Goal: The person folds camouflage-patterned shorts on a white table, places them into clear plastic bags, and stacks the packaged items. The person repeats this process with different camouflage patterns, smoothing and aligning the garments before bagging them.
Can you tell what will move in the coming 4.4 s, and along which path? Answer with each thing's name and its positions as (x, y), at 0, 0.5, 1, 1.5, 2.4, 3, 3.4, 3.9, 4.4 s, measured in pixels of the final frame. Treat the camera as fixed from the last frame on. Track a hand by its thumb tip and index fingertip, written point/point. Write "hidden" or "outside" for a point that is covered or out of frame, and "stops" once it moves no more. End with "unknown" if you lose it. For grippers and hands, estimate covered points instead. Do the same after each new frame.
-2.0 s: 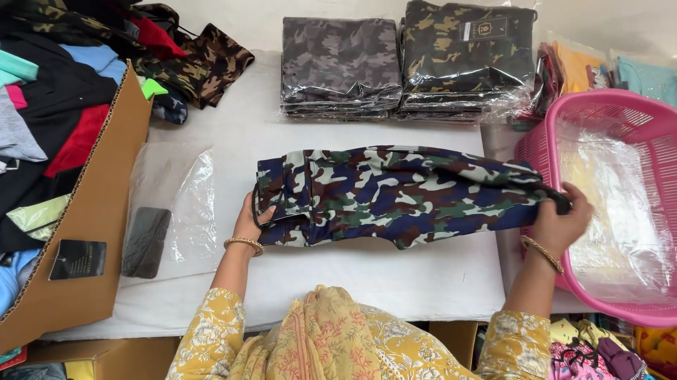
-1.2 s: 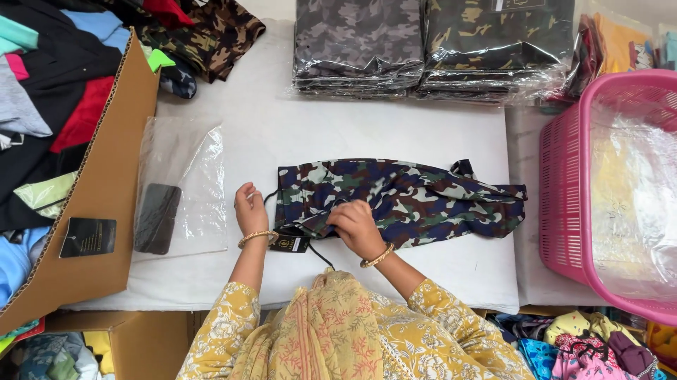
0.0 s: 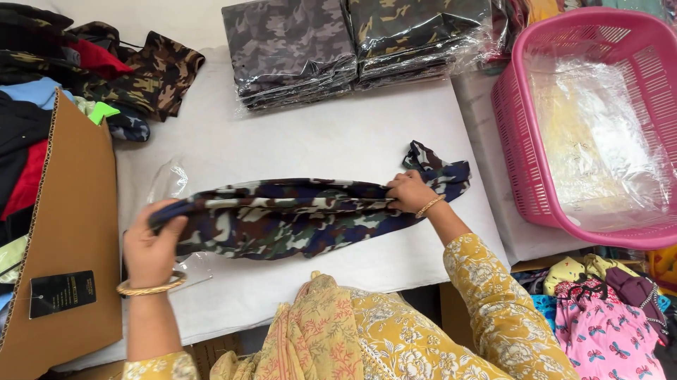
blue camouflage pants: (312, 214) (293, 204) (333, 184) (330, 183) (297, 189) (318, 187) (359, 180) (355, 179) (360, 176)
left hand: (185, 218)/(179, 204) (104, 220)/(100, 211) (185, 183)/(171, 177) (276, 224)/(266, 200) (281, 186)/(283, 187) (319, 198)/(311, 188) (283, 209)/(280, 201) (237, 238)/(234, 213) (216, 225)/(210, 218)
right hand: (389, 207)/(389, 200) (516, 182)/(514, 180) (462, 132)/(467, 124) (488, 183)/(500, 184) (446, 138)/(447, 126) (425, 163)/(426, 160) (397, 187)/(405, 168) (367, 187)/(366, 176) (372, 183)/(372, 173)

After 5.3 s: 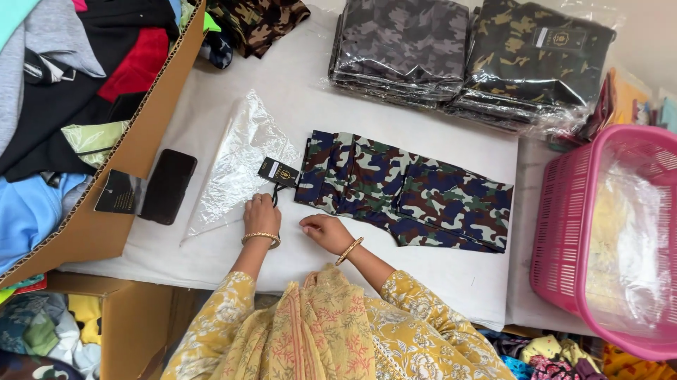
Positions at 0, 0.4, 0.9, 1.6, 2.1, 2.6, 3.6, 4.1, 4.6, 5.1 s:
blue camouflage pants: (402, 192) (412, 184) (412, 188) (413, 193) (405, 192) (370, 176) (436, 114) (378, 165) (372, 171) (373, 165)
left hand: (278, 209)/(270, 202) (310, 215)/(311, 204) (323, 207)/(318, 178) (350, 212)/(351, 185) (347, 199)/(341, 184) (331, 175)/(332, 152) (431, 122)/(431, 106) (369, 226)/(372, 215) (352, 204)/(338, 197) (354, 208)/(355, 187)
right hand: (306, 229)/(302, 223) (315, 214)/(315, 204) (352, 180)/(354, 175) (495, 221)/(502, 219) (475, 196)/(484, 195) (359, 199)/(359, 191) (442, 214)/(437, 211) (428, 216)/(425, 212) (395, 196)/(401, 190) (605, 249)/(641, 242)

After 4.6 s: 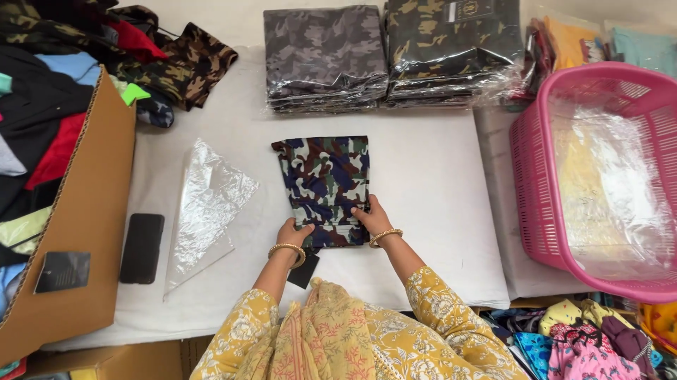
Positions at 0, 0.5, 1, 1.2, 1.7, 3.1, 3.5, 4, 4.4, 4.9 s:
blue camouflage pants: (326, 190) (325, 184) (325, 185) (330, 184) (335, 190) (328, 185) (327, 176) (406, 206) (350, 227) (361, 242)
clear plastic bag: hidden (606, 185) (610, 185) (618, 186) (441, 150) (219, 181) (219, 181) (260, 160) (294, 170) (293, 172)
left hand: (313, 227)/(301, 222) (317, 230)/(312, 210) (317, 229)/(313, 209) (320, 226)/(317, 207) (345, 219)/(344, 203) (322, 230)/(304, 224) (343, 248)/(337, 224) (304, 221)/(295, 197) (308, 228)/(321, 204) (313, 216)/(317, 208)
right hand: (352, 209)/(360, 200) (575, 209)/(607, 194) (548, 227)/(556, 208) (555, 227)/(555, 211) (408, 210)/(411, 182) (347, 209)/(369, 175) (321, 215)/(329, 187) (408, 224)/(411, 217) (397, 256)/(388, 239) (408, 275)/(390, 260)

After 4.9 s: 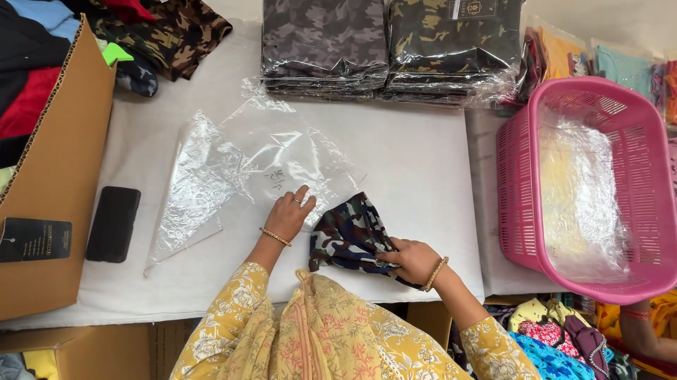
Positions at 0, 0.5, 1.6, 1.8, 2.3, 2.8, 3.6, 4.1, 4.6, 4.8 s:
blue camouflage pants: (351, 237) (333, 237) (342, 207) (343, 201) (371, 181) (355, 172) (359, 199) (359, 199) (355, 164) (354, 161)
clear plastic bag: (288, 160) (288, 160) (337, 159) (337, 159) (368, 143) (353, 134) (359, 172) stops
left hand: (302, 208)/(307, 200) (298, 211)/(319, 194) (339, 261)/(338, 243) (329, 233)/(321, 214) (373, 215)/(384, 202) (393, 232)/(402, 218) (367, 224)/(377, 215) (357, 221)/(368, 204) (366, 229)/(378, 217) (362, 230)/(375, 215)
right hand: (395, 272)/(378, 257) (377, 255)/(359, 245) (348, 223)/(354, 209) (348, 234)/(353, 216) (382, 218)/(385, 194) (359, 226)/(363, 213) (362, 227)/(365, 217) (358, 230)/(360, 218) (357, 196)/(357, 178) (355, 193)/(358, 171)

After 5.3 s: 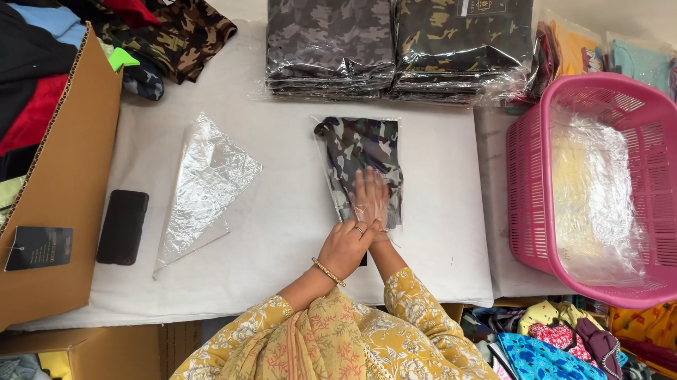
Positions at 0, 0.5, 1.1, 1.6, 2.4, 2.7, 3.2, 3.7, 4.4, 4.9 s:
blue camouflage pants: (362, 169) (365, 181) (366, 176) (364, 164) (361, 163) (361, 164) (370, 189) (363, 169) (356, 163) (351, 161)
clear plastic bag: (361, 174) (365, 181) (366, 173) (362, 160) (357, 156) (358, 159) (369, 186) (363, 171) (355, 164) (350, 159)
left hand: (363, 239)/(376, 220) (346, 255)/(330, 215) (345, 242)/(324, 213) (334, 224)/(333, 217) (336, 221)/(335, 215) (336, 223)/(334, 216) (343, 241)/(342, 232) (331, 243)/(333, 235) (313, 203)/(318, 205) (325, 197)/(321, 194)
right hand: (355, 195)/(361, 171) (341, 213)/(340, 192) (337, 167)/(346, 151) (334, 139)/(337, 121) (320, 134)/(314, 124) (314, 136)/(311, 118) (366, 224)/(366, 201) (362, 210)/(365, 188) (334, 157)/(325, 142) (310, 148)/(304, 132)

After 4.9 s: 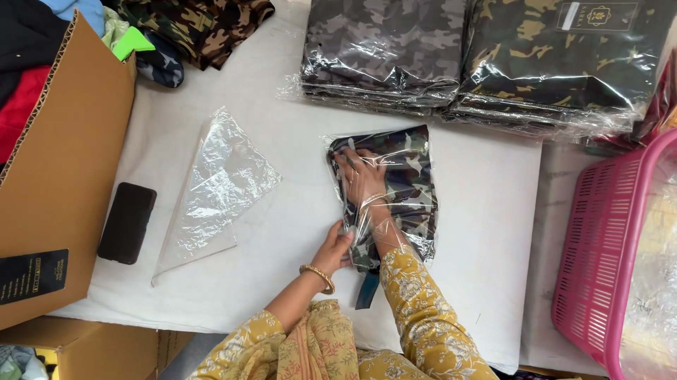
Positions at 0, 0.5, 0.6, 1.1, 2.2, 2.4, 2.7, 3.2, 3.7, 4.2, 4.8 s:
blue camouflage pants: (386, 193) (389, 191) (386, 189) (382, 187) (401, 216) (397, 211) (397, 216) (381, 206) (360, 202) (378, 202) (389, 211)
clear plastic bag: (386, 193) (389, 191) (386, 189) (381, 188) (399, 224) (395, 219) (395, 225) (385, 203) (358, 207) (377, 208) (389, 211)
left hand: (349, 229)/(345, 219) (354, 245)/(357, 246) (356, 246)/(358, 246) (357, 245)/(359, 247) (350, 249)/(352, 248) (365, 260)/(353, 247) (371, 257)/(362, 227) (431, 313)/(439, 277) (320, 266)/(319, 227) (332, 263)/(342, 243) (375, 287)/(379, 282)
right hand: (342, 170)/(338, 151) (341, 158)/(338, 139) (340, 158)/(338, 141) (331, 161)/(326, 142) (400, 270)/(410, 247) (397, 258)/(410, 236) (381, 295)/(409, 266) (376, 283)/(365, 266) (405, 263)/(409, 254) (431, 276)/(428, 274) (369, 256)/(379, 230)

